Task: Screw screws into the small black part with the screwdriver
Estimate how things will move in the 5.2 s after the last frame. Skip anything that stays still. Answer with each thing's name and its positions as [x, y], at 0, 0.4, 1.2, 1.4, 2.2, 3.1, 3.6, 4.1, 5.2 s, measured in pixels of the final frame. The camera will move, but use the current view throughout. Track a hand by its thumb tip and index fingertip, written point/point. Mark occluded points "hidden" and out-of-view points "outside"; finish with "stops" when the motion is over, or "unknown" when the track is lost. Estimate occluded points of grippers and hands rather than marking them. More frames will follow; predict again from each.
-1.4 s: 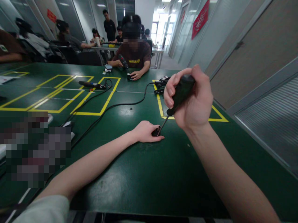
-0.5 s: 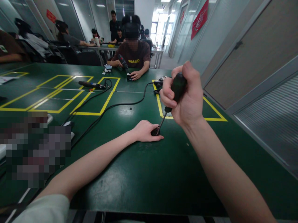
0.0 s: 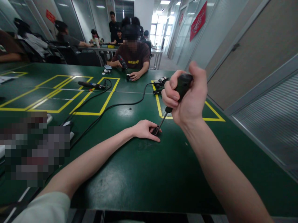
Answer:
green and black screwdriver: [175, 99] [172, 98] [167, 99] [170, 98] [171, 100] [174, 98] [170, 101] [166, 101] [174, 97]
left hand: [161, 142]/[160, 134] [155, 140]/[161, 133] [156, 139]/[156, 134] stops
right hand: [206, 38]/[178, 87] [193, 42]/[172, 87] [180, 48]/[164, 84] [181, 50]/[165, 75] [202, 40]/[173, 81] [192, 50]/[178, 80] [188, 53]/[167, 86] [179, 57]/[157, 86] [193, 50]/[176, 80]

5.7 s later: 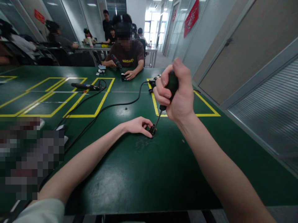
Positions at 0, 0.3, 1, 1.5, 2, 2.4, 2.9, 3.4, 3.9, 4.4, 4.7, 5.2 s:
right hand: [198, 35]/[168, 85] [182, 46]/[169, 83] [200, 30]/[171, 78] [170, 57]/[168, 86] [209, 35]/[170, 89] [201, 31]/[170, 88] [198, 35]/[174, 82] [188, 42]/[172, 78] [199, 32]/[173, 84] [172, 51]/[172, 78] [186, 42]/[167, 84] [175, 52]/[169, 77]

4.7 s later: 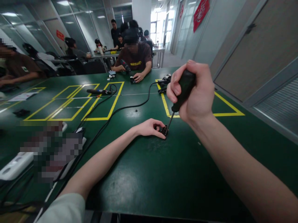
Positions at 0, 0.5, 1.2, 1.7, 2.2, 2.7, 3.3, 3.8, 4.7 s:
right hand: [199, 40]/[179, 84] [187, 51]/[182, 77] [183, 48]/[181, 80] [206, 37]/[180, 78] [203, 33]/[179, 79] [219, 24]/[185, 85] [216, 35]/[174, 94] [217, 35]/[179, 86] [227, 39]/[174, 90]

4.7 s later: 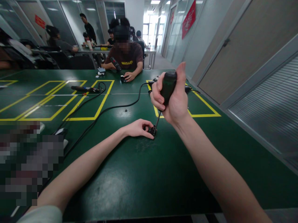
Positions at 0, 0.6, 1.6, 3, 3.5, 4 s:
right hand: [206, 48]/[162, 92] [202, 53]/[162, 95] [193, 46]/[160, 79] [190, 54]/[156, 81] [192, 55]/[160, 82] [186, 57]/[162, 81]

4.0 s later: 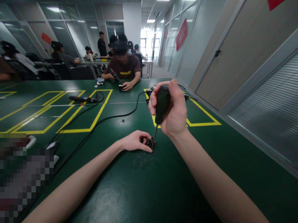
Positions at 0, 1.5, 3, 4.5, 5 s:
right hand: [178, 72]/[156, 94] [173, 75]/[157, 92] [200, 62]/[158, 90] [186, 65]/[156, 88] [173, 66]/[159, 88]

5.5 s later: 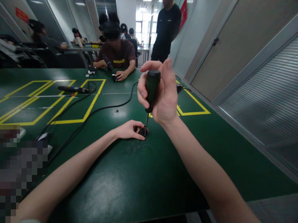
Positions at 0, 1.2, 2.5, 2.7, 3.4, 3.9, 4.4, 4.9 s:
right hand: [171, 46]/[144, 74] [168, 44]/[150, 72] [184, 37]/[143, 73] [172, 38]/[149, 76] [163, 43]/[151, 72] [171, 43]/[146, 70] [167, 45]/[142, 76] [167, 44]/[146, 71]

